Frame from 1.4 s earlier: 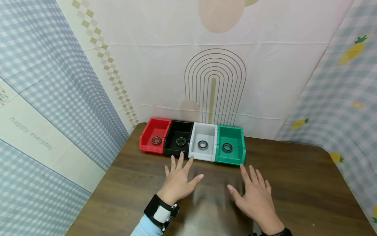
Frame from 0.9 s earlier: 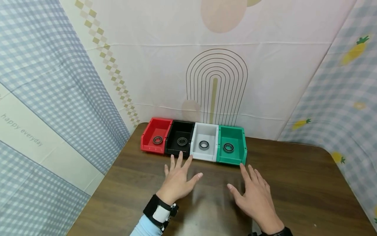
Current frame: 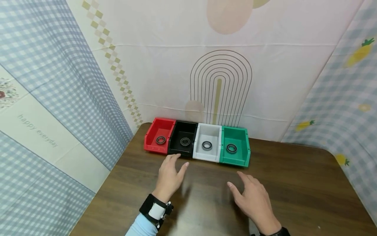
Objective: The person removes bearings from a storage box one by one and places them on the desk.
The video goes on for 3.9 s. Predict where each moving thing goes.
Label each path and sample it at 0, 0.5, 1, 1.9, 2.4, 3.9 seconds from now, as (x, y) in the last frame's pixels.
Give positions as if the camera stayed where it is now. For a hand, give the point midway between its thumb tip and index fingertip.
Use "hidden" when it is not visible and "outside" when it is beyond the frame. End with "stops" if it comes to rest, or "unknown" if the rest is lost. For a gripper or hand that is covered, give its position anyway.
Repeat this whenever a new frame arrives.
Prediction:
left hand: (186, 158) (176, 154) (171, 147) (152, 139) (147, 136) (147, 137)
right hand: (234, 177) (230, 179) (230, 180) (231, 181) (230, 182) (204, 160)

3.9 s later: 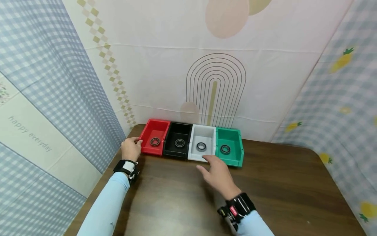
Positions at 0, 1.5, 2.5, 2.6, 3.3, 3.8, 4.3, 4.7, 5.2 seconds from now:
metal ball bearing: (155, 142) hidden hidden hidden hidden hidden hidden (148, 133) (153, 141)
right hand: (200, 161) (151, 138) (151, 141) (151, 142) (151, 144) (151, 144) (150, 139) (147, 138) (152, 148)

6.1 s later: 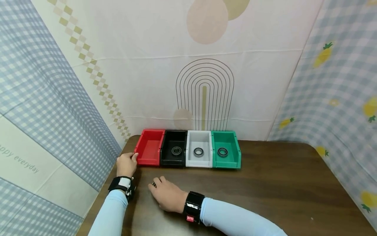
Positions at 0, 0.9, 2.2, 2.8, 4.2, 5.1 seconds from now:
metal ball bearing: (155, 185) (153, 198) (154, 197) (154, 197) (155, 200) (157, 199)
right hand: (155, 191) (155, 207) (154, 204) (154, 203) (154, 202) (175, 199)

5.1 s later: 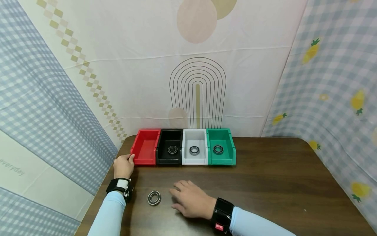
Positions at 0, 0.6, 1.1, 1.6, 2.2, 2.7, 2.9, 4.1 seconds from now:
left hand: (134, 154) (134, 154) (134, 155) (135, 156) (147, 159) (155, 169) (155, 171) (156, 149)
right hand: (172, 197) (187, 195) (196, 194) (199, 193) (201, 191) (202, 191) (203, 191) (203, 195)

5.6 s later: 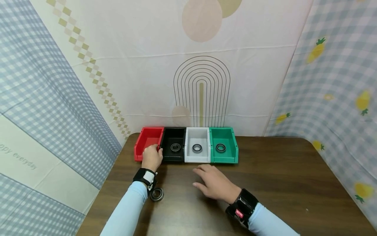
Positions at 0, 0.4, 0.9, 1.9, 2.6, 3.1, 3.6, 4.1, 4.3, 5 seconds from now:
metal ball bearing: (176, 147) (176, 147) hidden hidden hidden hidden hidden (168, 150) (170, 161) (182, 184)
right hand: (194, 177) (181, 158) (170, 143) (172, 151) (172, 151) (171, 147) (170, 142) (169, 150) (171, 159) (182, 188)

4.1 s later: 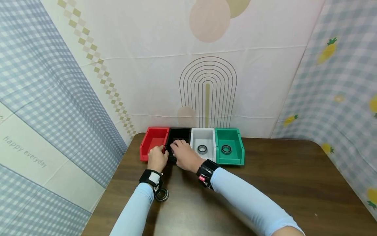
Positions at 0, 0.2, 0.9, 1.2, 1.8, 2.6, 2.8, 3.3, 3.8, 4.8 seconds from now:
metal ball bearing: (173, 151) (175, 162) (187, 185) (188, 188) (189, 196) (189, 198) (190, 198) (190, 198) (190, 198) (193, 199)
right hand: (174, 150) (176, 160) (186, 189) (186, 193) (188, 198) (187, 201) (188, 201) (188, 201) (188, 201) (197, 186)

